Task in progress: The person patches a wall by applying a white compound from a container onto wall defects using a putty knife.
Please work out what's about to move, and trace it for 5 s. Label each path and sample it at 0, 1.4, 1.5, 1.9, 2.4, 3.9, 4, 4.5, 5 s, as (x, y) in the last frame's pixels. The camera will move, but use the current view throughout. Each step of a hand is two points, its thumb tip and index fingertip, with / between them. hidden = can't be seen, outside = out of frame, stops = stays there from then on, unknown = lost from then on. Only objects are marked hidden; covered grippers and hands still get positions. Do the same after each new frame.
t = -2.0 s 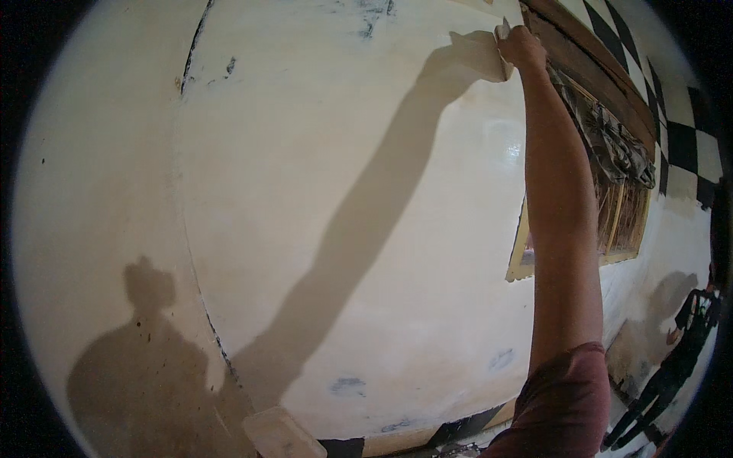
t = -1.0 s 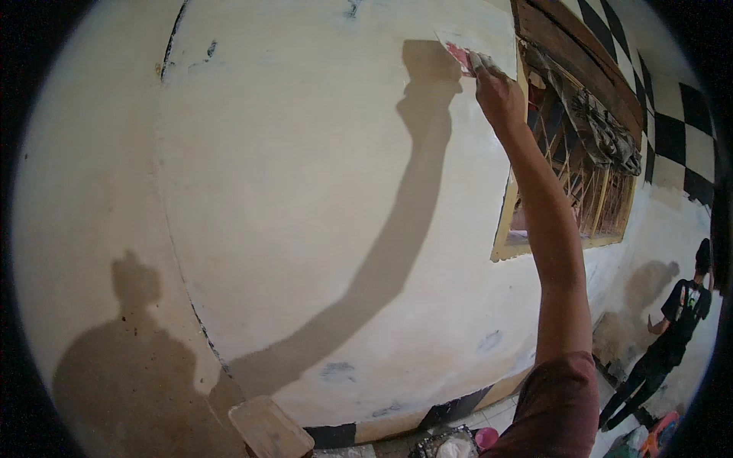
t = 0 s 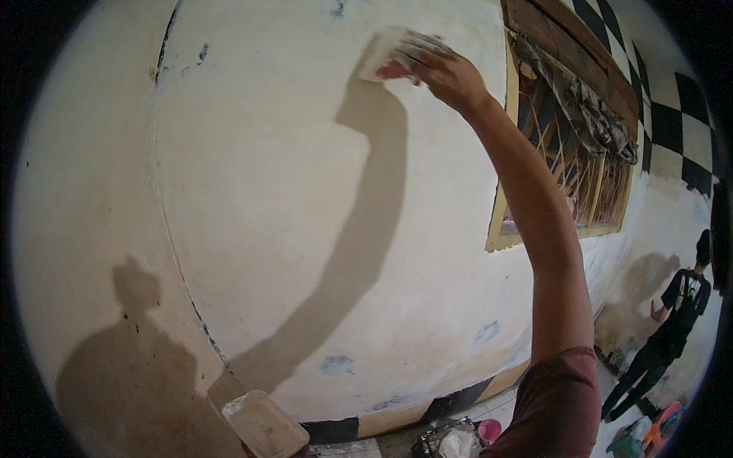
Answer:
red plastic putty knife: (389, 56) (420, 38) (415, 93) (450, 35) (455, 72) (421, 126) (433, 53) (419, 187) (455, 29)
left hand: (245, 439)/(253, 420) (251, 441)/(264, 415) (248, 444)/(260, 417) (288, 453)/(261, 425) (267, 450)/(261, 424) (241, 447)/(256, 424) (244, 445)/(257, 422) stops
right hand: (418, 68)/(395, 52) (442, 43)/(433, 37) (441, 104)/(430, 94) (474, 50)/(464, 37) (483, 97)/(465, 77) (452, 153)/(438, 136) (460, 70)/(447, 60) (435, 202)/(423, 180) (462, 43)/(451, 27)

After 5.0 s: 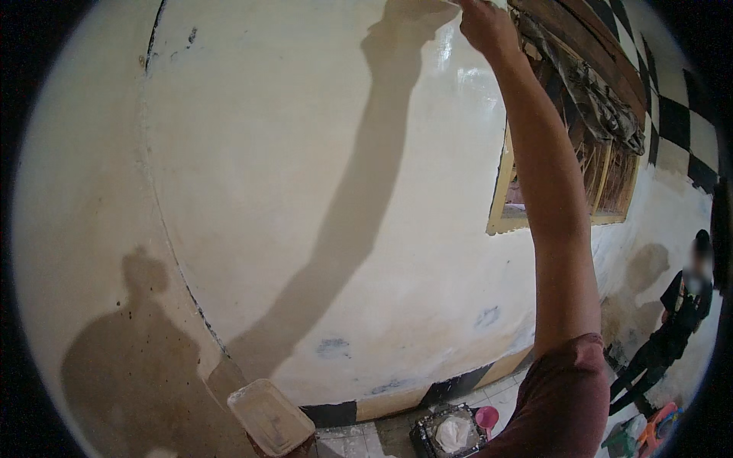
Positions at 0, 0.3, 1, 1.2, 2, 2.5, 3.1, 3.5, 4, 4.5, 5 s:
red plastic putty knife: (458, 3) (432, 149) (384, 370) (370, 345) (324, 370) (335, 388) (337, 390) (329, 391) (336, 388) stops
rectangular plastic tub of white compound: (270, 417) (273, 421) (316, 417) (316, 407) (307, 394) (305, 398) (313, 400) stops
left hand: (244, 433)/(257, 407) (248, 440)/(264, 413) (322, 440)/(317, 407) (301, 429)/(311, 399) (279, 404)/(297, 384) (278, 405)/(292, 387) (288, 404)/(304, 390) stops
right hand: (465, 17)/(454, 2) (454, 170)/(445, 154) (399, 379)/(391, 373) (388, 358)/(380, 349) (351, 383)/(347, 362) (346, 383)/(344, 360) (346, 382)/(341, 362) (344, 390)/(337, 367) (350, 385)/(344, 362) (348, 389)/(339, 367) (345, 384)/(338, 364)

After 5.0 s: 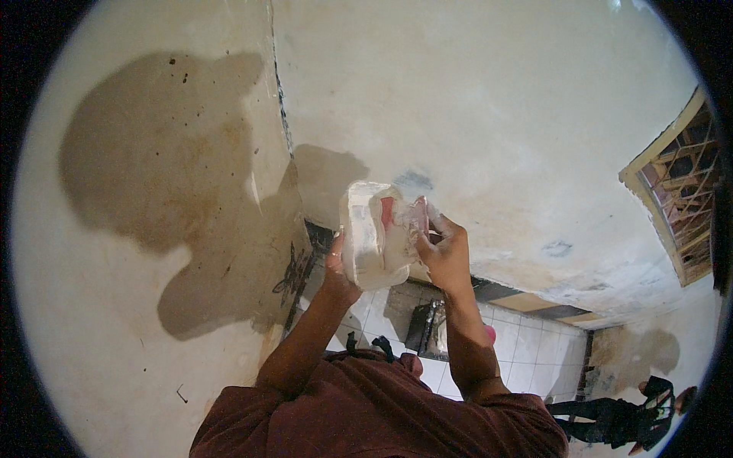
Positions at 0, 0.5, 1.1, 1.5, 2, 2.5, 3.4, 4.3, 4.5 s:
red plastic putty knife: (402, 230) (392, 233) (381, 232) (386, 232) (406, 232) (398, 242) (410, 224) (484, 221) (496, 211)
rectangular plastic tub of white compound: (372, 234) (370, 234) (373, 234) (373, 238) (364, 237) (347, 233) (301, 265) (307, 274) (315, 271)
left hand: (342, 228)/(368, 217) (343, 226)/(369, 214) (344, 230)/(367, 218) (345, 232)/(369, 222) (359, 250)/(355, 223) (328, 243)/(342, 221) (264, 271)/(293, 250) (276, 273)/(303, 260) (283, 269)/(309, 256)
right hand: (417, 231)/(419, 206) (406, 235)/(409, 207) (391, 251)/(391, 232) (394, 241)/(395, 232) (427, 241)/(431, 225) (419, 260)/(416, 249) (414, 242)/(411, 236) (491, 216)/(489, 217) (504, 218)/(500, 221)

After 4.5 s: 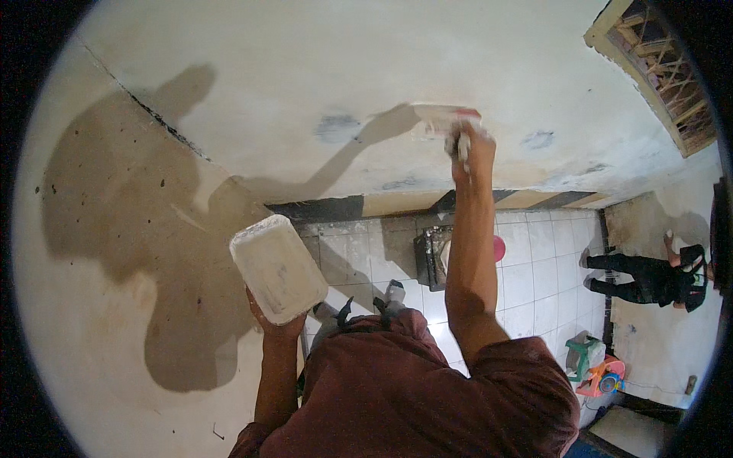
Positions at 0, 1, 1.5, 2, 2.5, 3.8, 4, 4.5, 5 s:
red plastic putty knife: (450, 119) (424, 139) (421, 130) (478, 154) (390, 156) (413, 155) (439, 129) (445, 163) (472, 159)
rectangular plastic tub of white compound: (277, 269) (276, 271) (273, 272) (272, 274) (265, 280) (263, 286) (263, 287) (269, 285) (274, 280)
left hand: (244, 284)/(266, 256) (243, 283)/(267, 257) (239, 286)/(265, 259) (239, 290)/(265, 265) (235, 296)/(262, 273) unknown
right hand: (462, 124)/(459, 129) (421, 130)/(421, 134) (398, 130)/(406, 135) (466, 166)/(474, 168) (376, 179)/(382, 176) (421, 149)/(417, 147) (449, 124)/(443, 120) (448, 168)/(443, 166) (475, 160)/(473, 162)

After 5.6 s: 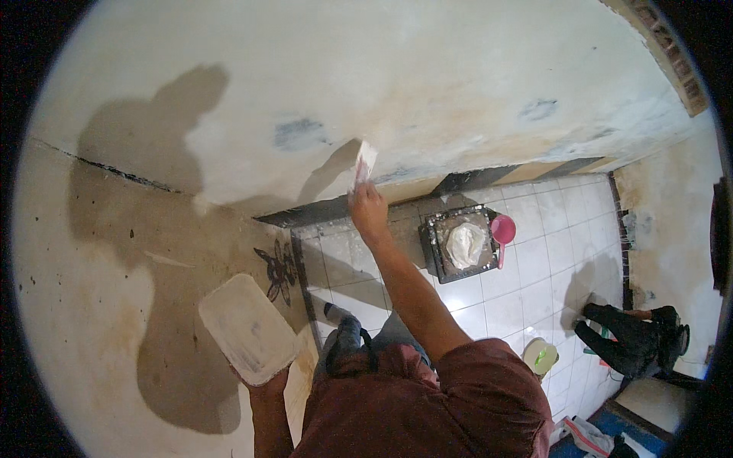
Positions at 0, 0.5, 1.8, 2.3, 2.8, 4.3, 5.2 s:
red plastic putty knife: (363, 165) (419, 163) (415, 102) (474, 131) (489, 150) (461, 94) (446, 164)
rectangular plastic tub of white compound: (249, 329) (256, 329) (281, 302) (283, 297) (286, 292) (324, 317) (324, 307)
left hand: (226, 357)/(245, 323) (235, 357)/(254, 325) (245, 325)/(271, 290) (261, 325)/(274, 290) (261, 320)/(275, 286) (288, 339)/(308, 306) (286, 328)/(308, 298)
right hand: (350, 189)/(358, 186) (425, 167)/(425, 165) (406, 134)/(418, 136) (475, 122)/(472, 124) (500, 154)/(498, 152) (460, 141)/(455, 131) (442, 187)/(435, 170)

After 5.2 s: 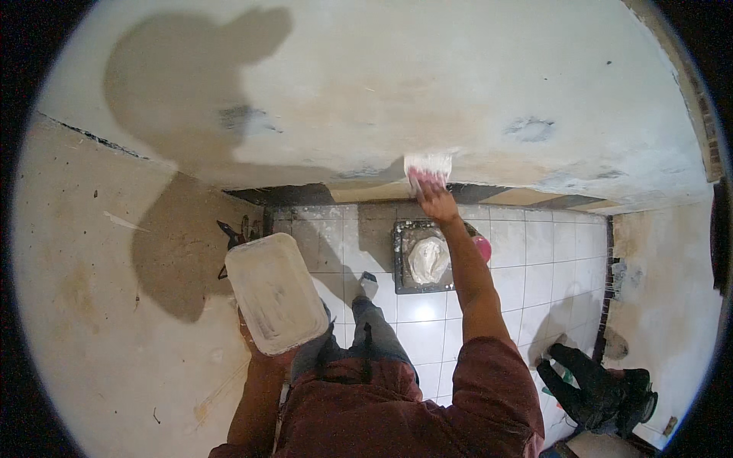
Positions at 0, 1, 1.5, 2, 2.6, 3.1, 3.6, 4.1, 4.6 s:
red plastic putty knife: (427, 171) (435, 177) (416, 186) (433, 257) (301, 276) (275, 309) (260, 324) (245, 337) (264, 342)
rectangular plastic tub of white compound: (276, 293) (281, 297) (281, 298) (292, 280) (267, 286) (240, 314) (246, 316) (239, 329) (239, 329)
left hand: (237, 307)/(263, 281) (245, 314)/(268, 287) (241, 316)/(269, 285) (252, 288)/(285, 263) (226, 291)/(259, 267) (203, 324)/(232, 290) (212, 321)/(240, 297) (207, 334)/(235, 305) (207, 329)/(239, 307)
right hand: (419, 193)/(414, 175) (425, 204)/(422, 192) (407, 202)/(400, 185) (436, 261)/(440, 253) (326, 283)/(318, 273) (288, 313)/(296, 301) (272, 335)/(277, 316) (264, 349)/(260, 329) (288, 359)/(282, 344)

